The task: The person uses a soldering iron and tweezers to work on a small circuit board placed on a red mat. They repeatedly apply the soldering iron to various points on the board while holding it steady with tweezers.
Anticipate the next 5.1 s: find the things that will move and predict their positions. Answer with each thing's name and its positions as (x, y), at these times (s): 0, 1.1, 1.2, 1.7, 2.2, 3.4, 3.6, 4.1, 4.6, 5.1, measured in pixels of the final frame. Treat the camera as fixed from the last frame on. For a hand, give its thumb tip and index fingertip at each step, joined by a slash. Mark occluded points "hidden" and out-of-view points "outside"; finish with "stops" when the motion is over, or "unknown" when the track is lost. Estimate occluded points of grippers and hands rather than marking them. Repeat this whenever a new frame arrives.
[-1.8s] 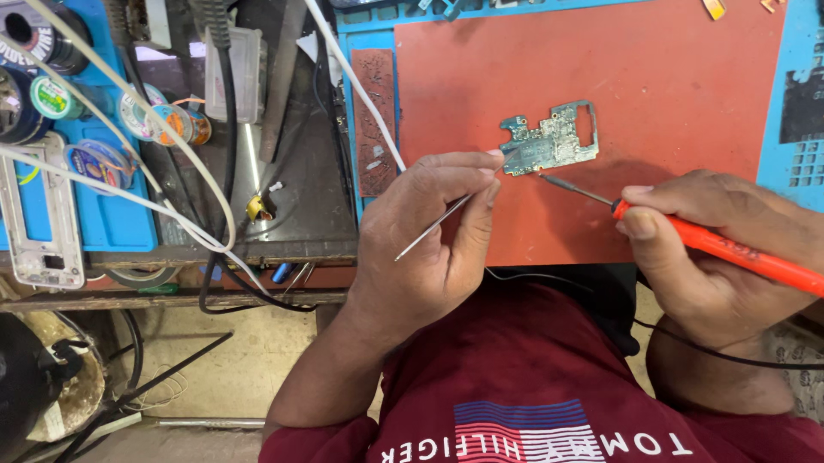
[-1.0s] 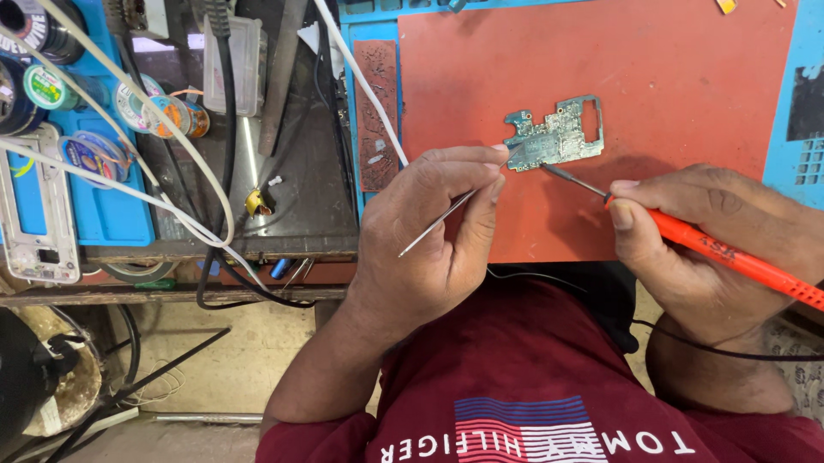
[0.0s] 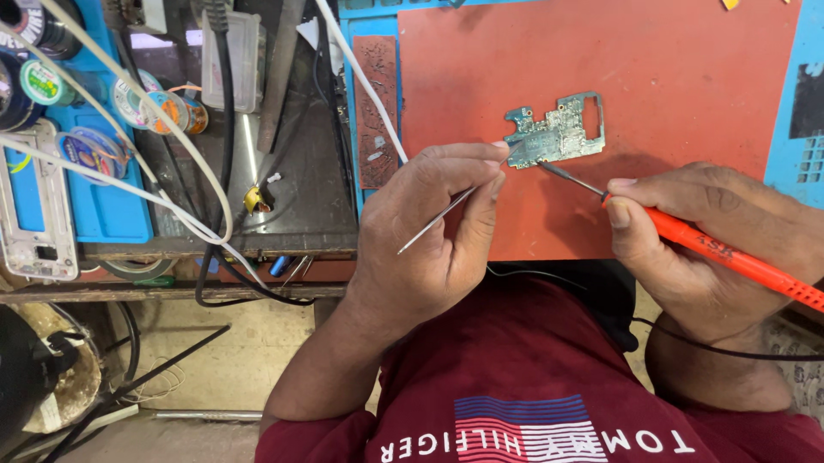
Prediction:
orange-handled soldering iron: (689, 237) (687, 235) (687, 238) (686, 236) (688, 234) (687, 232) (687, 232) (686, 236) (692, 252) (635, 269)
right hand: (615, 194)/(633, 179) (616, 196)/(631, 181) (614, 193)/(631, 181) (615, 197)/(633, 185) (616, 193)/(634, 181) (618, 192)/(632, 182) (616, 191)/(633, 184) (614, 192)/(633, 182) (617, 214)/(637, 197) (579, 229)/(603, 216)

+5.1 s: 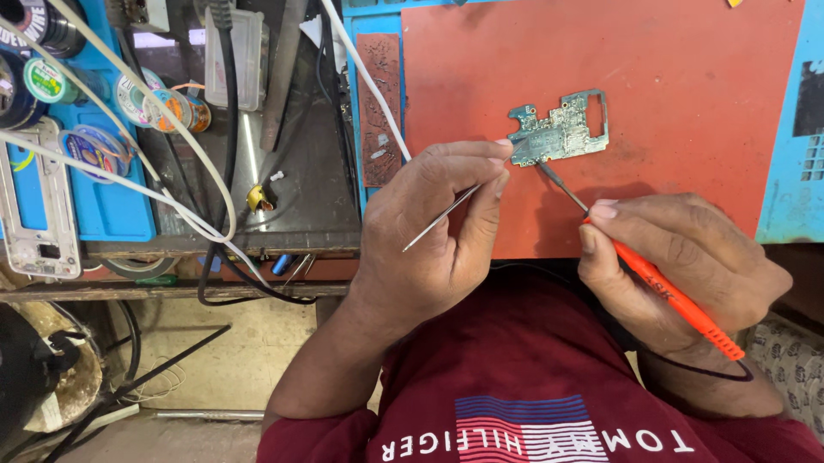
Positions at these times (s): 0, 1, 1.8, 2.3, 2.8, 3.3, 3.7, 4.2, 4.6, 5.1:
right hand: (584, 225)/(608, 212) (581, 217)/(604, 208) (589, 215)/(615, 209) (597, 222)/(619, 209) (599, 219)/(623, 212) (599, 222)/(621, 211) (598, 222)/(620, 208) (591, 226)/(612, 215) stops

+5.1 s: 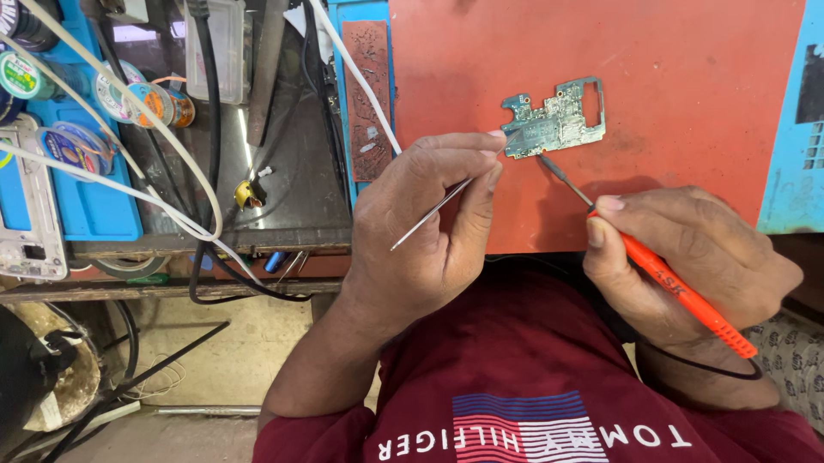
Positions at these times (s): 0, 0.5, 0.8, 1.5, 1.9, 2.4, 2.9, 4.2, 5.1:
right hand: (589, 215)/(617, 203) (581, 216)/(602, 206) (578, 212)/(599, 205) (578, 210)/(602, 202) (576, 213)/(601, 202) (577, 214)/(600, 203) (578, 212)/(601, 200) (584, 210)/(613, 197) (594, 211)/(619, 200)

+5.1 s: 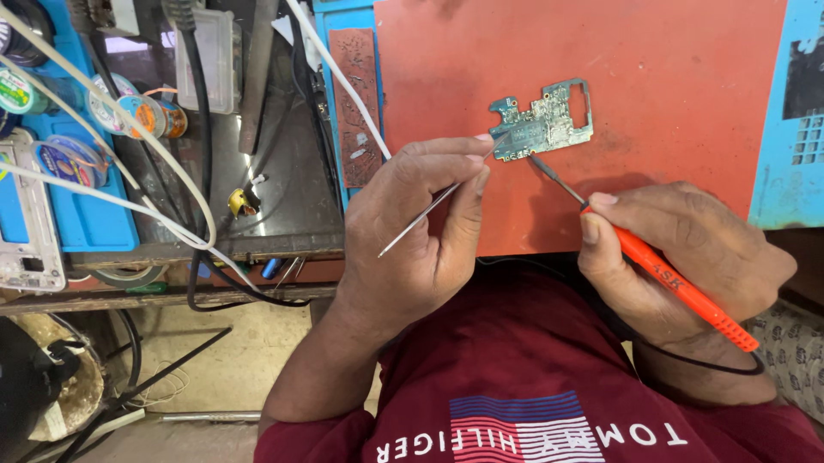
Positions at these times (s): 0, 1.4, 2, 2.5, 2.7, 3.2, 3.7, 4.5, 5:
orange-handled soldering iron: (644, 256) (659, 255) (662, 255) (659, 254) (660, 254) (657, 254) (662, 254) (662, 256) (680, 257)
metal tweezers: (435, 203) (450, 212) stops
left hand: (485, 171)/(473, 164) (493, 186)/(480, 177) stops
right hand: (586, 209)/(610, 198) (598, 201)/(622, 192) (603, 210)/(625, 198) (601, 208)/(624, 194) (601, 206)/(623, 196) (602, 207)/(625, 197) (609, 208)/(629, 197) (611, 208)/(636, 198) (618, 207)/(642, 201)

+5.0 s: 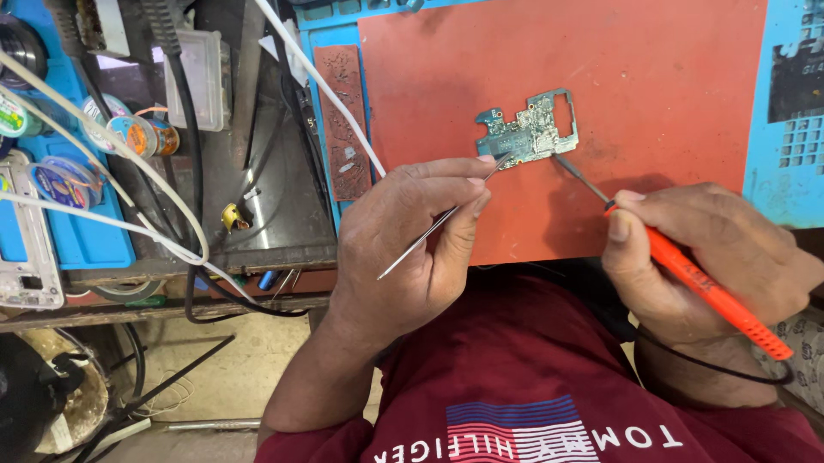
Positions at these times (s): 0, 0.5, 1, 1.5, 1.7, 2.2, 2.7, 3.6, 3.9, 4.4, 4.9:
orange-handled soldering iron: (672, 258) (666, 262) (665, 263) (671, 263) (666, 265) (666, 264) (672, 262) (658, 266) (646, 265) (630, 268) (647, 264)
right hand: (610, 210)/(633, 203) (609, 214)/(631, 204) (610, 214)/(632, 207) (616, 213)/(640, 208) (616, 212)/(640, 209) (617, 209)/(640, 213) (623, 202)/(643, 212) (606, 220)/(634, 205) (596, 223)/(614, 218) (594, 227)/(609, 220) (590, 224)/(613, 208)

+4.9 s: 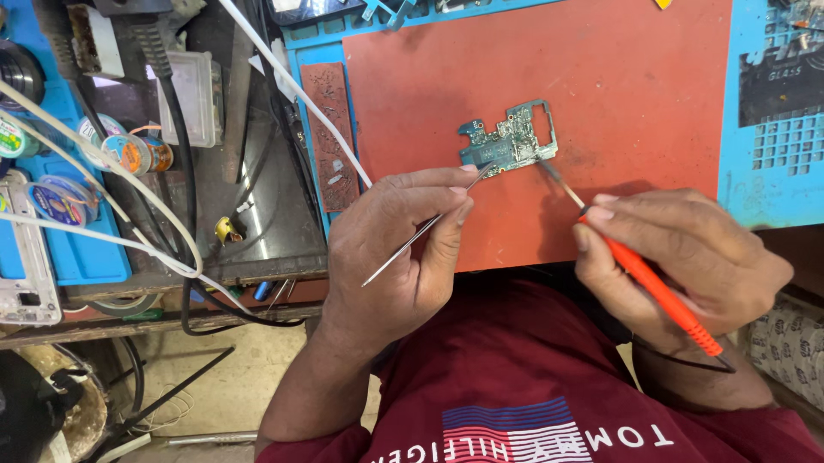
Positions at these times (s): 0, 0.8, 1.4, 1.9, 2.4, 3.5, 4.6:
orange-handled soldering iron: (632, 262) (640, 256) (679, 240) stops
right hand: (577, 224)/(598, 209) (585, 217)/(608, 198) (618, 196)/(629, 182) (611, 202)/(625, 186) (614, 203)/(630, 188) (611, 190)/(625, 181) (607, 195)/(622, 181)

